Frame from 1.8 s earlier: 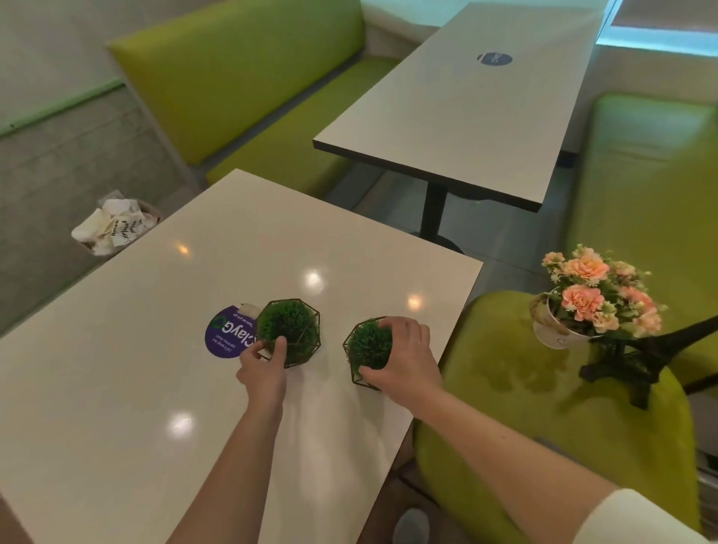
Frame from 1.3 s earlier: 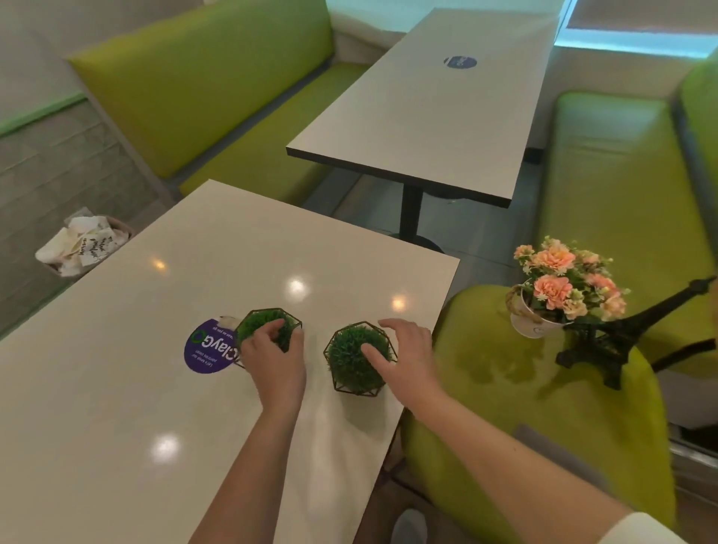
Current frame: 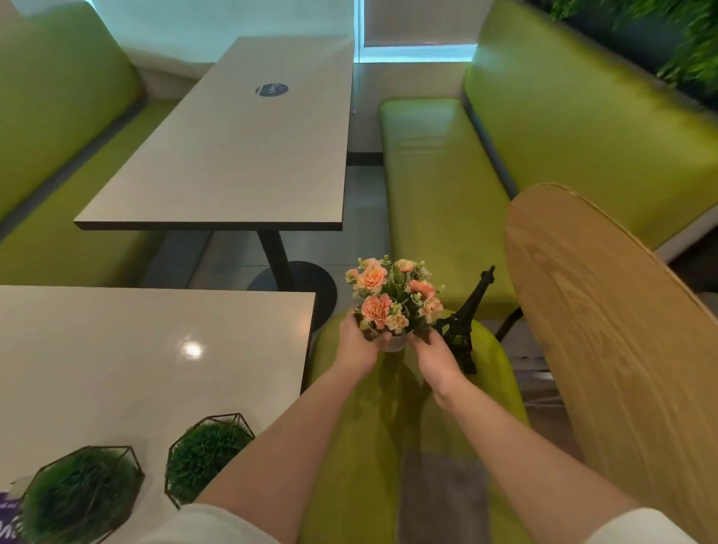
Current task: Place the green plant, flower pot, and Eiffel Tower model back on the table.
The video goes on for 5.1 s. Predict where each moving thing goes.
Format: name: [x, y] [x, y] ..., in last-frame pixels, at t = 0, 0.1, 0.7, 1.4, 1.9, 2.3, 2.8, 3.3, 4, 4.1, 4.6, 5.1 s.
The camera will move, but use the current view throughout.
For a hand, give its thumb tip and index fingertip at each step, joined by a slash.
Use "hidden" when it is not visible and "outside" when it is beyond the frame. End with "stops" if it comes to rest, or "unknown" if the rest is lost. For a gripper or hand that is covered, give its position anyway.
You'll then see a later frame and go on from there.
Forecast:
pot of pink flowers: [393, 303] [392, 304] [285, 307] [162, 369] [180, 369] [185, 367] stops
black Eiffel Tower model: [459, 326] [459, 326] [459, 326] [459, 326] [459, 326] [459, 326] [455, 326] [453, 338] [368, 520] outside outside outside
left hand: [391, 336]/[369, 308] [391, 335]/[369, 307] [299, 345]/[265, 317] [186, 406]/[160, 388] [195, 401]/[162, 399] [255, 406]/[244, 404] [394, 358]/[394, 347] [399, 374]/[400, 363] outside/[369, 511] outside outside unknown
right hand: [413, 331]/[414, 323] [412, 330]/[418, 323] [308, 333]/[321, 318] [200, 384]/[211, 361] [240, 388]/[250, 361] [383, 359]/[377, 351] [481, 295]/[499, 286] [471, 306]/[472, 301] [368, 488]/[366, 466] outside/[299, 540] outside unknown

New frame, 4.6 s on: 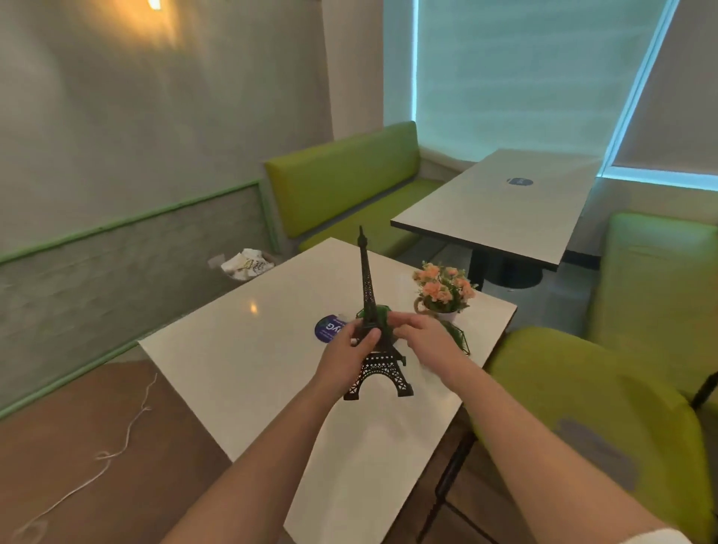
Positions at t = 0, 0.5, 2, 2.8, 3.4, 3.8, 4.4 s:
black Eiffel Tower model: [374, 337] [243, 315] [288, 261] [309, 255] stops
left hand: [378, 330]/[377, 324] [242, 306]/[246, 302] [282, 257]/[288, 250] [303, 252]/[307, 243] [301, 248]/[304, 245] [305, 259]/[307, 260] [355, 306]/[360, 306]
right hand: [395, 330]/[385, 314] [234, 336]/[251, 316] [281, 267]/[298, 261] [307, 263]/[316, 257] [310, 259]/[317, 259] [319, 267]/[320, 265] [370, 317]/[377, 316]

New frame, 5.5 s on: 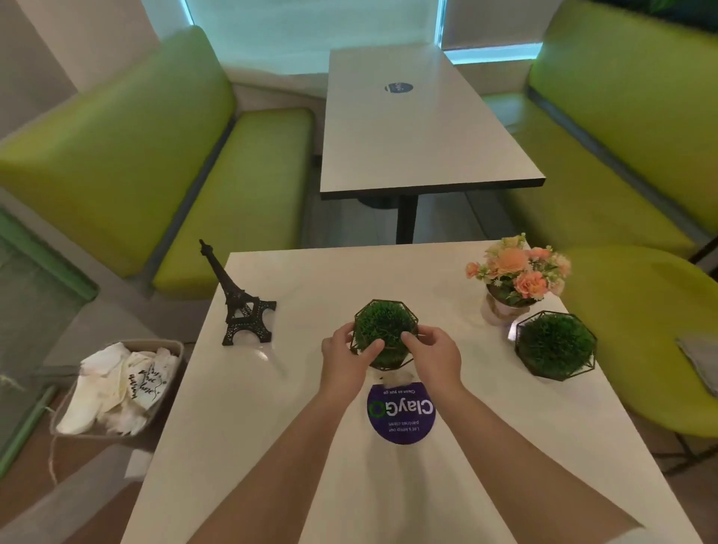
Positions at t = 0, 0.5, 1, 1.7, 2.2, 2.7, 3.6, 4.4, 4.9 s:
green plant in geometric wire pot: [385, 333] [321, 324] [302, 311] [295, 308] stops
pot of pink flowers: [517, 279] [517, 279] [517, 279] [517, 279] [517, 279] [517, 279] [464, 269] [368, 274] [357, 273]
left hand: [380, 340]/[355, 323] [311, 329]/[293, 320] [289, 312]/[268, 307] [279, 308]/[260, 304] [389, 306]/[391, 306] [519, 319]/[471, 298] [486, 303]/[460, 276] [383, 308]/[355, 287] [337, 306]/[312, 286]
right hand: [407, 330]/[416, 327] [330, 317]/[340, 314] [309, 300]/[312, 301] [338, 308]/[343, 308] [463, 317]/[456, 321] [571, 298]/[564, 297] [495, 279]/[495, 288] [386, 295]/[397, 292] [354, 299]/[374, 286]

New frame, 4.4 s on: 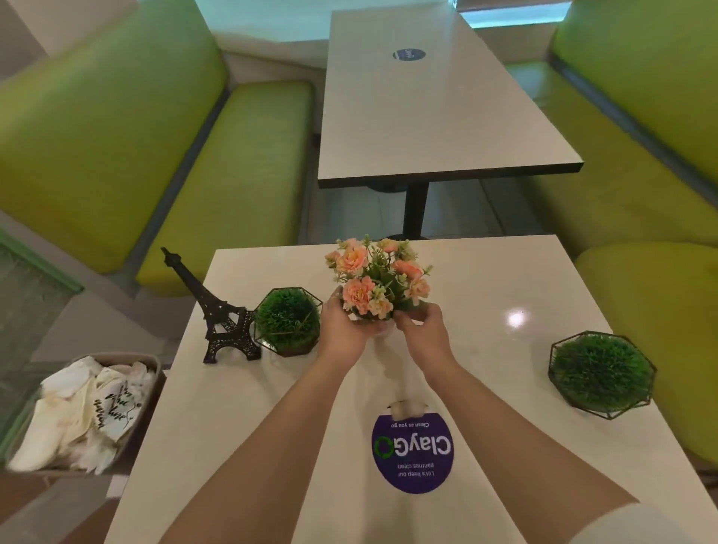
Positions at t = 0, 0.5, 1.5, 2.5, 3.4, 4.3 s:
green plant in geometric wire pot: [601, 374] [601, 374] [601, 374] [592, 371] [505, 347] [437, 321]
pot of pink flowers: [377, 283] [362, 282] [349, 285] [364, 291] [364, 291] [357, 288]
left hand: [395, 326]/[361, 297] [339, 323]/[310, 297] [336, 321]/[311, 295] [577, 372]/[554, 354] [511, 347]/[493, 333] [365, 330]/[325, 328]
right hand: [398, 310]/[411, 305] [360, 314]/[384, 296] [345, 323]/[372, 303] [631, 366]/[638, 348] [547, 346]/[547, 347] [424, 336]/[469, 296]

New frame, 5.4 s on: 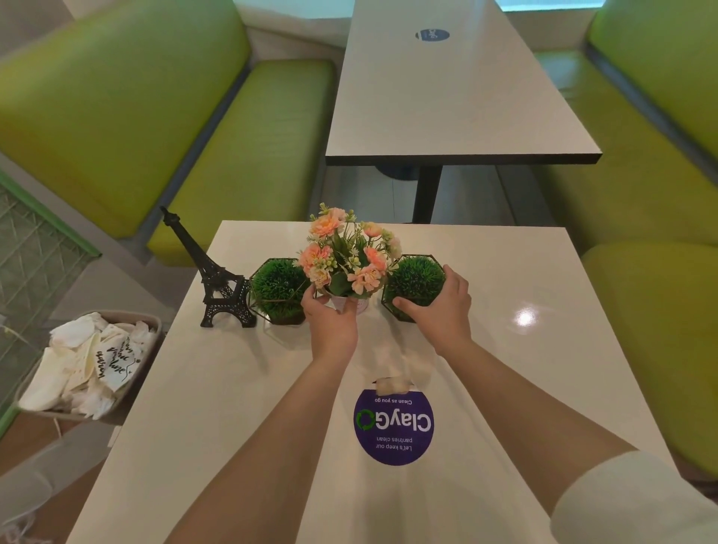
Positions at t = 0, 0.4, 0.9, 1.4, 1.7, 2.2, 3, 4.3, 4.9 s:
left hand: [354, 293]/[314, 285] [354, 292]/[314, 285] [347, 300]/[313, 290] [292, 295]/[238, 283] [291, 291]/[243, 280] [291, 285]/[243, 277] [352, 292]/[308, 279] [203, 266]/[164, 252] [215, 281]/[212, 264]
right hand: [396, 296]/[446, 264] [397, 295]/[449, 264] [398, 294]/[451, 264] [345, 297]/[387, 263] [341, 291]/[383, 256] [341, 290]/[383, 258] [407, 298]/[440, 268] [293, 310]/[295, 322] [222, 345]/[242, 317]

